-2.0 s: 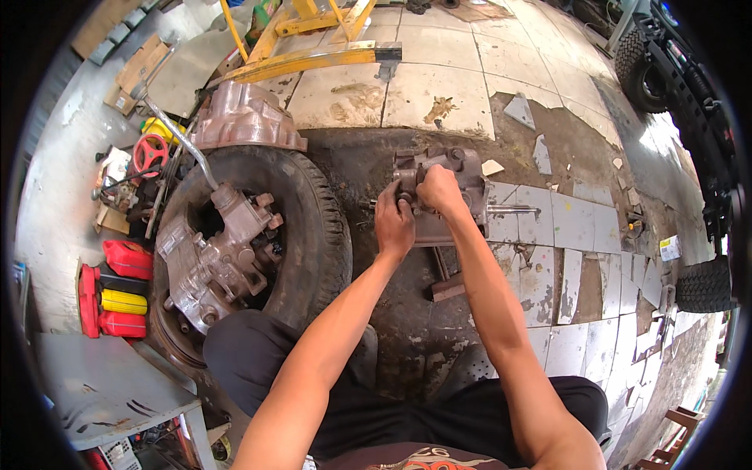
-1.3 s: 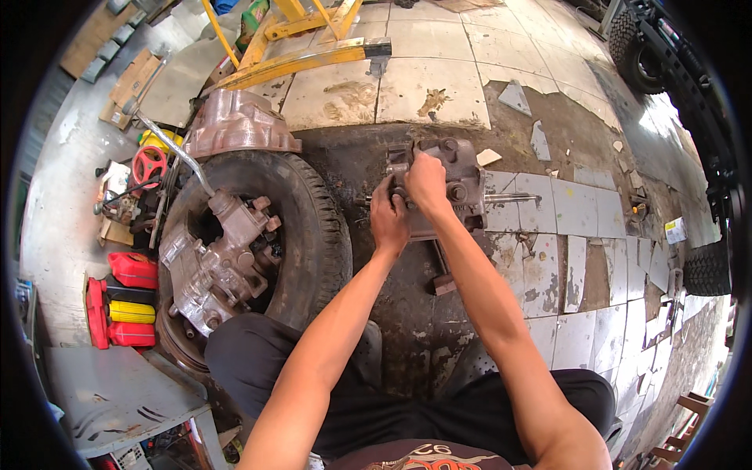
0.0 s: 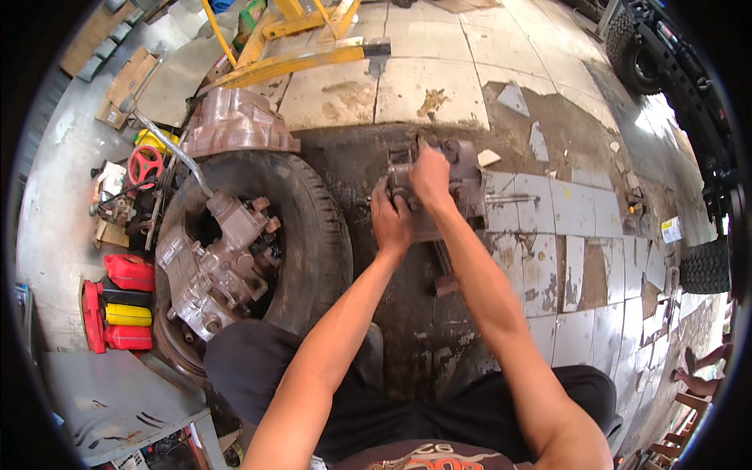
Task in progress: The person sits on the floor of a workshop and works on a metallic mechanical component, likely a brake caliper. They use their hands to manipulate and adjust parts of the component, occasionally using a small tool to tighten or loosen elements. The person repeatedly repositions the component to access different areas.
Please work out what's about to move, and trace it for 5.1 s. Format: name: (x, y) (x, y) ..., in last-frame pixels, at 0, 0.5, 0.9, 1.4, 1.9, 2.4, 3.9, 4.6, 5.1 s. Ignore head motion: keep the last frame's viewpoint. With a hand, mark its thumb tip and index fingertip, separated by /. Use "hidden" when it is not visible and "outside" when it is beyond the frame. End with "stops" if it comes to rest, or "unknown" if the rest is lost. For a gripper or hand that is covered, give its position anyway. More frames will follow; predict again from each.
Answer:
folded brown sandpaper: (415, 147) (413, 161) (421, 140) (482, 159) (477, 167) (471, 168) (475, 166) (420, 180) (443, 162)
left hand: (397, 195)/(384, 177) (394, 195)/(381, 180) (398, 198)/(385, 180) (371, 148)/(370, 162) (383, 187)/(416, 169) (389, 151)/(394, 133) (377, 151)/(376, 146) (384, 165)/(385, 160) (373, 169)/(383, 166)
right hand: (418, 165)/(421, 163) (419, 177)/(420, 169) (422, 151)/(425, 146) (480, 152)/(477, 148) (476, 165)/(474, 163) (470, 165)/(468, 165) (472, 166)/(469, 167) (422, 190)/(424, 177) (440, 176)/(440, 165)

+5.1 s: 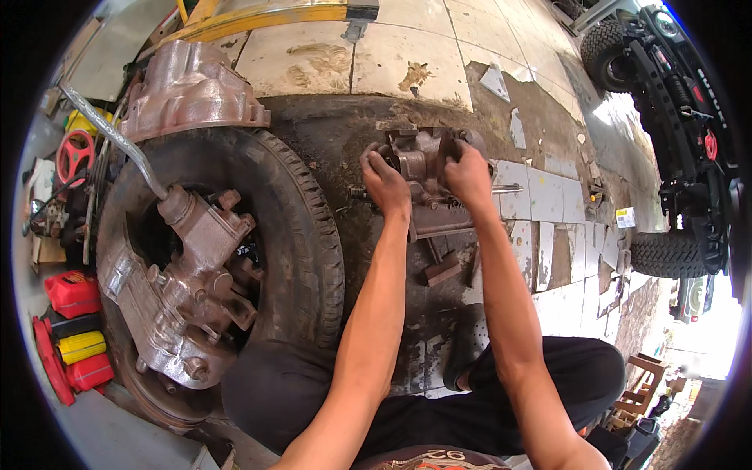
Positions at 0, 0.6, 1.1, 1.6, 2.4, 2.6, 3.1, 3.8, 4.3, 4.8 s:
folded brown sandpaper: (450, 148) (436, 152) (397, 157) (405, 182) (487, 198) (480, 205) (477, 215) (476, 205) (501, 199) (417, 214)
left hand: (371, 150)/(378, 145) (363, 154)/(382, 147) (348, 157)/(375, 147) (336, 153)/(366, 139) (365, 169)/(367, 174) (380, 174)/(374, 168) (394, 174)/(394, 167) (406, 173)/(398, 169) (374, 164)/(366, 161) (374, 174)/(385, 180)
right hand: (447, 163)/(445, 150) (433, 167)/(432, 146) (396, 168)/(416, 144) (415, 187)/(416, 184) (489, 193)/(494, 191) (476, 201)/(483, 194) (476, 211)/(479, 203) (478, 200)/(480, 193) (496, 200)/(498, 196) (418, 223)/(418, 220)

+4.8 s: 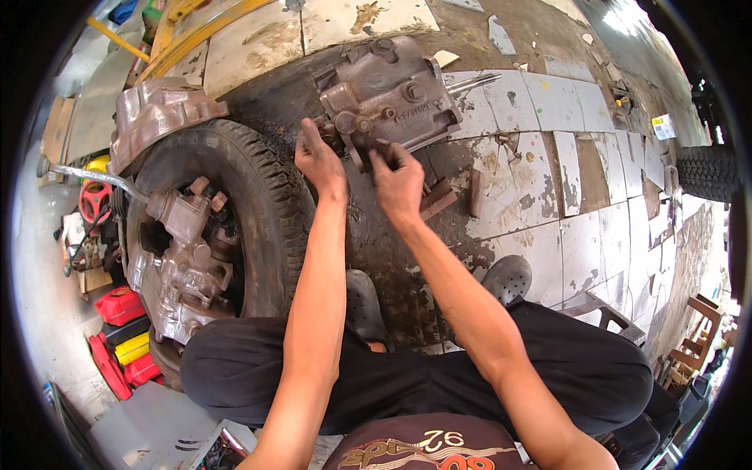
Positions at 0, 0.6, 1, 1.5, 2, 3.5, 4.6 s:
folded brown sandpaper: (371, 147) (355, 152) (378, 168) (347, 162) (351, 159) (353, 162) (348, 154)
left hand: (301, 121)/(326, 123) (296, 116)/(323, 120) (322, 105)/(315, 107) (315, 186)/(323, 163) (301, 197)/(312, 172) (309, 203)/(315, 173) (316, 198)/(318, 177)
right hand: (373, 156)/(377, 153) (346, 164)/(356, 143) (358, 185)/(352, 152) (360, 184)/(356, 151) (367, 186)/(360, 152) (358, 181)/(358, 147) (364, 170)/(368, 162)

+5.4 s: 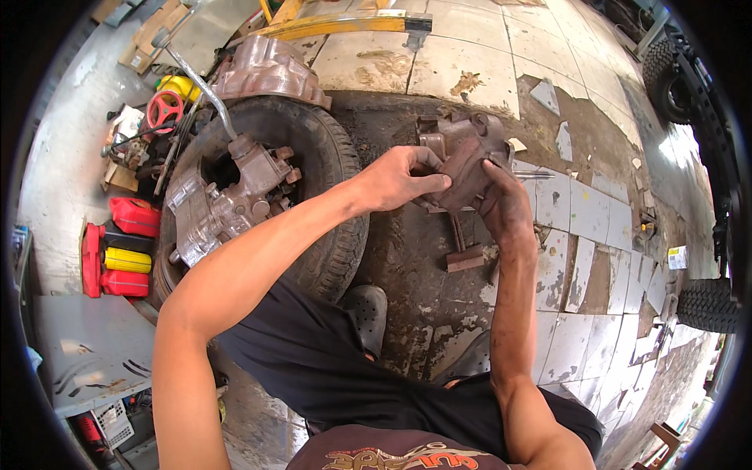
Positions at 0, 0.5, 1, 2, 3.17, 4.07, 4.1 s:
folded brown sandpaper: (463, 174) (433, 201) (415, 234) (436, 220) (438, 199) (446, 200) (445, 199)
left hand: (448, 185)/(444, 179) (425, 194)/(417, 177) (386, 226)/(395, 212) (416, 147)/(405, 110) (435, 168)/(428, 157) (439, 173)/(423, 156) (437, 171)/(422, 154)
right hand: (488, 160)/(472, 153) (445, 178)/(421, 187) (409, 217)/(405, 217) (436, 206)/(441, 211) (429, 199)/(435, 205) (437, 201)/(442, 204) (436, 200)/(441, 204)

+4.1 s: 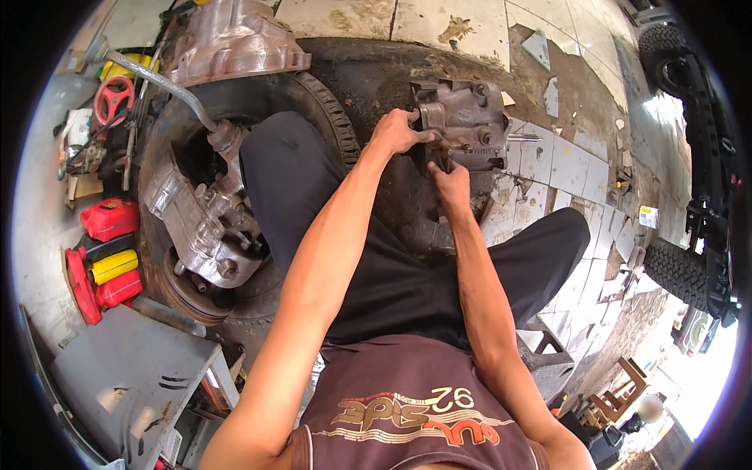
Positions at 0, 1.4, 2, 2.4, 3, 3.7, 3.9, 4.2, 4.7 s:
left hand: (433, 138)/(413, 115) (429, 139)/(421, 124) (429, 138)/(421, 124) (429, 131)/(417, 125) (436, 121)/(413, 120) stops
right hand: (431, 165)/(433, 166) (426, 158)/(435, 165) (423, 153)/(436, 161) (423, 151)/(432, 162) (425, 157)/(432, 164) stops

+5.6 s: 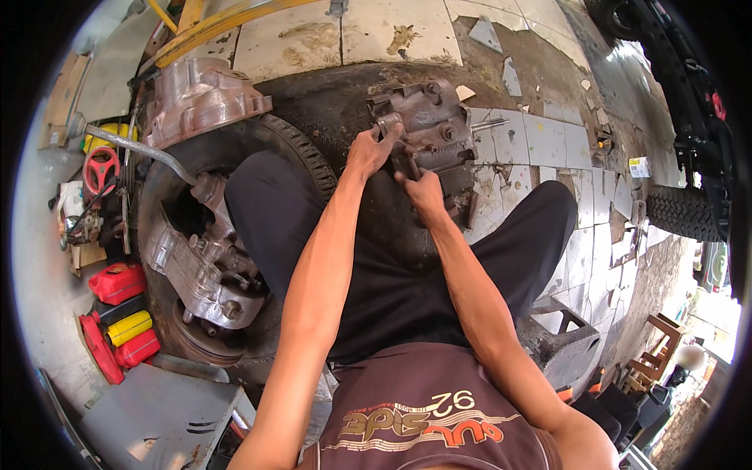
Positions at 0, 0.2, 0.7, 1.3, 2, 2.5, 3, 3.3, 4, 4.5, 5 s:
folded brown sandpaper: (408, 163) (407, 162) (406, 160) (448, 169) (443, 167) (448, 164) (436, 172) (424, 176) (471, 157) (452, 159) (442, 155)
left hand: (403, 130)/(381, 133) (403, 127)/(377, 133) (396, 128)/(381, 133) (378, 173)/(370, 185) (380, 153)/(384, 164) (384, 148)/(389, 169) (383, 147)/(379, 160) (361, 142)/(371, 167) (372, 138)/(378, 175) (369, 142)/(376, 154) (345, 145)/(379, 138)
right hand: (396, 173)/(407, 180) (397, 169)/(407, 177) (393, 165)/(404, 170) (439, 168)/(440, 164) (447, 162)/(445, 156) (454, 155)/(449, 154) (440, 164)/(435, 163) (426, 169)/(424, 167) (465, 148)/(464, 151) (452, 151)/(454, 152) (441, 153)/(443, 158)

